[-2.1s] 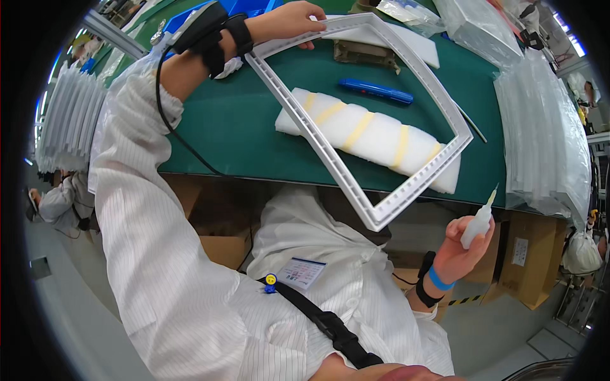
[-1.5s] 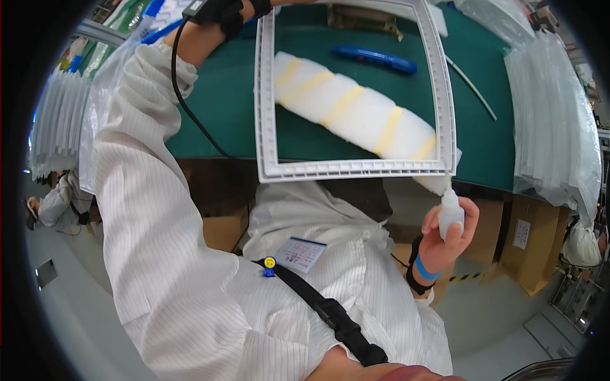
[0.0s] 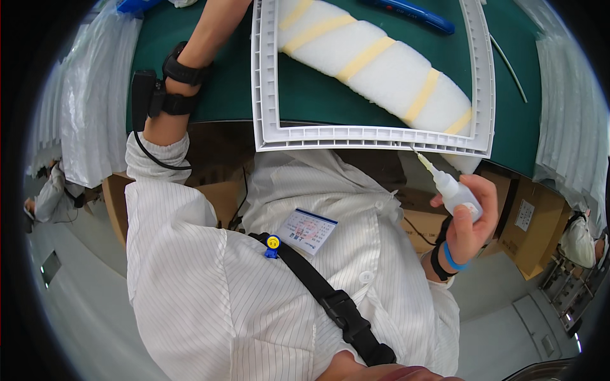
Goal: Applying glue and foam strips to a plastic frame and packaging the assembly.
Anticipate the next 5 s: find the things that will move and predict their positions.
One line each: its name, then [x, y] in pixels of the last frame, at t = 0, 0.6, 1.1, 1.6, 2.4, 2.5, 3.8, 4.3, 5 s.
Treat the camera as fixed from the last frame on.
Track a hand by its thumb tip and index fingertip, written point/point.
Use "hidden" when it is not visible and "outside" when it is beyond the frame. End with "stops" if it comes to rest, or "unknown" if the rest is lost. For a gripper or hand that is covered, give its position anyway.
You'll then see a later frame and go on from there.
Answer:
white rectangular plastic frame: [374, 52] [378, 38] [381, 32] [381, 22] [387, 36] [384, 37] [382, 22] [374, 14] [370, 23]
small glue bottle: [457, 195] [536, 125] [534, 119] [555, 126] [555, 126] [555, 126] [555, 126] [546, 131] [449, 120]
white foam block with yellow tape: [381, 69] [381, 69] [381, 69] [381, 69] [356, 47] [355, 48] [376, 67] stops
left hand: outside outside outside outside [254, 86]/outside [246, 91]/outside outside outside outside
right hand: [458, 206]/[464, 177] [529, 121]/[534, 114] [526, 119]/[538, 116] [493, 54]/[496, 41] [505, 82]/[490, 89] [500, 83]/[484, 91] [524, 136]/[525, 137] [537, 135]/[548, 131] [460, 160]/[474, 130]

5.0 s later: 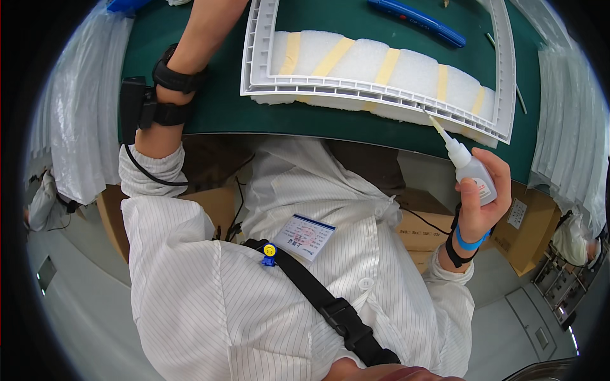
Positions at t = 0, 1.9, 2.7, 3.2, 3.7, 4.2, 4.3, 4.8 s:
white rectangular plastic frame: [381, 33] [385, 29] [373, 16] [381, 70] [356, 62] [384, 45] [384, 45] [389, 51]
small glue bottle: [472, 175] [525, 169] [545, 142] [538, 144] [540, 143] [542, 147] [542, 148] [537, 208]
right hand: [463, 178]/[477, 150] [494, 180]/[510, 143] [530, 124]/[536, 121] [527, 125]/[535, 122] [526, 128]/[536, 126] [525, 132]/[531, 130] [525, 133]/[531, 131] [520, 193]/[534, 181]

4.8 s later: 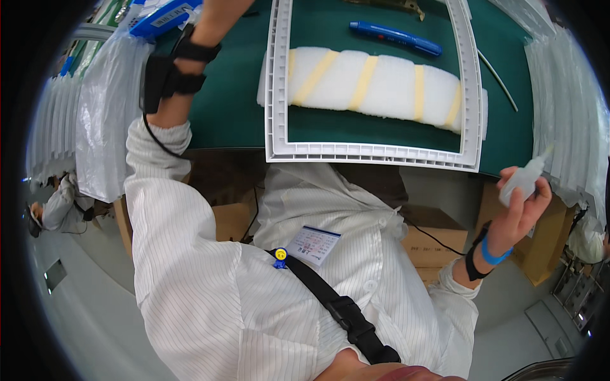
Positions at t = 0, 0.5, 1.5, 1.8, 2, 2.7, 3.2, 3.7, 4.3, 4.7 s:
small glue bottle: [521, 182] [438, 208] [444, 202] [492, 182] [541, 126] [518, 58] stops
left hand: outside outside outside [252, 2]/outside [257, 5]/outside [261, 20]/[271, 2] [263, 24]/[272, 5] [247, 12]/outside [263, 19]/[275, 5] [259, 19]/[272, 5]
right hand: [516, 185]/[530, 171] [448, 219]/[457, 189] [453, 219]/[463, 184] [490, 195]/[500, 159] [534, 134]/[538, 112] [513, 59]/[520, 55] [510, 60]/[519, 54] [509, 59]/[519, 54] [512, 64]/[520, 57] [507, 58]/[519, 53]

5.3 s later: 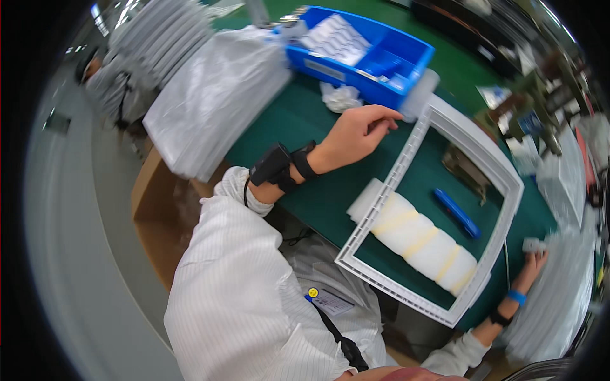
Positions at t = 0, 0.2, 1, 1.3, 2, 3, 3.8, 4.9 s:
clear plastic bag: hidden hidden hidden hidden [254, 241] [382, 302] [358, 295] [303, 269]
left hand: [382, 124]/[395, 117] [298, 132]/[311, 122] [214, 215]/[218, 210] [214, 197]/[216, 193] [236, 271]/[230, 273] [341, 299]/[367, 283] [301, 264]/[309, 258] [270, 279]/[282, 279]
right hand: [532, 249]/[542, 242] [537, 243]/[546, 238] [535, 247]/[546, 239] [528, 278]/[543, 268] [395, 321]/[394, 298] [395, 315]/[397, 306] [410, 322]/[409, 320] [338, 277]/[345, 260]

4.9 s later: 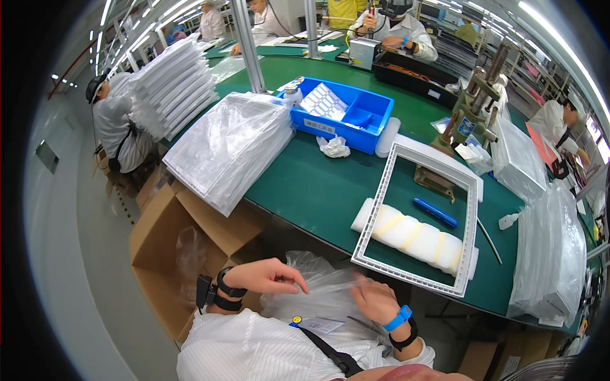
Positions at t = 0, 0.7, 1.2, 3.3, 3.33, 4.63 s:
white rectangular plastic frame: [419, 216] [419, 216] [419, 216] [419, 216] [419, 216] [385, 271]
clear plastic bag: [322, 284] [327, 279] [319, 272] [404, 128] [402, 127] [415, 126]
left hand: [296, 291]/[306, 291] [288, 287]/[301, 286] [262, 258]/[280, 232] [342, 123]/[347, 113] [342, 125]/[347, 114] [381, 138]/[391, 114]
right hand: [352, 289]/[354, 277] [358, 301]/[360, 271] [359, 300]/[366, 274] [477, 174]/[473, 168] [476, 181]/[477, 175] [456, 234]/[445, 221]

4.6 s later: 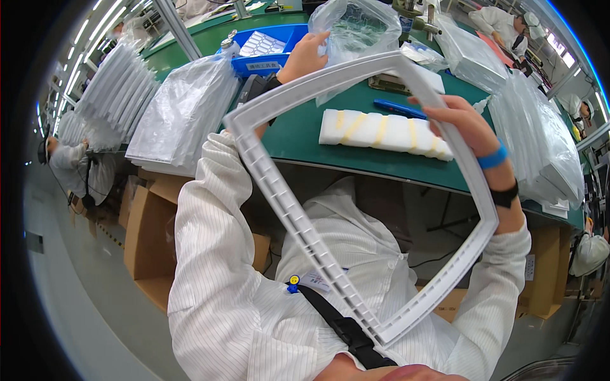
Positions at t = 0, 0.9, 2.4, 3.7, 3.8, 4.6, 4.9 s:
white rectangular plastic frame: [370, 181] [376, 170] [365, 179] [561, 158] [566, 151] [551, 146] [554, 150]
clear plastic bag: [355, 36] [330, 70] [369, 137] [562, 153] [566, 147] [550, 145] [554, 149]
left hand: [324, 56]/[328, 32] [270, 111]/[279, 95] [308, 157]/[301, 120] [391, 246]/[412, 237] [390, 247]/[410, 238] [389, 234]/[402, 229] [389, 232]/[399, 227]
right hand: [424, 109]/[409, 105] [418, 119]/[411, 121] [437, 208]/[437, 203] [596, 204]/[594, 200] [598, 200]/[595, 196] [582, 193]/[579, 188] [583, 196]/[581, 191]

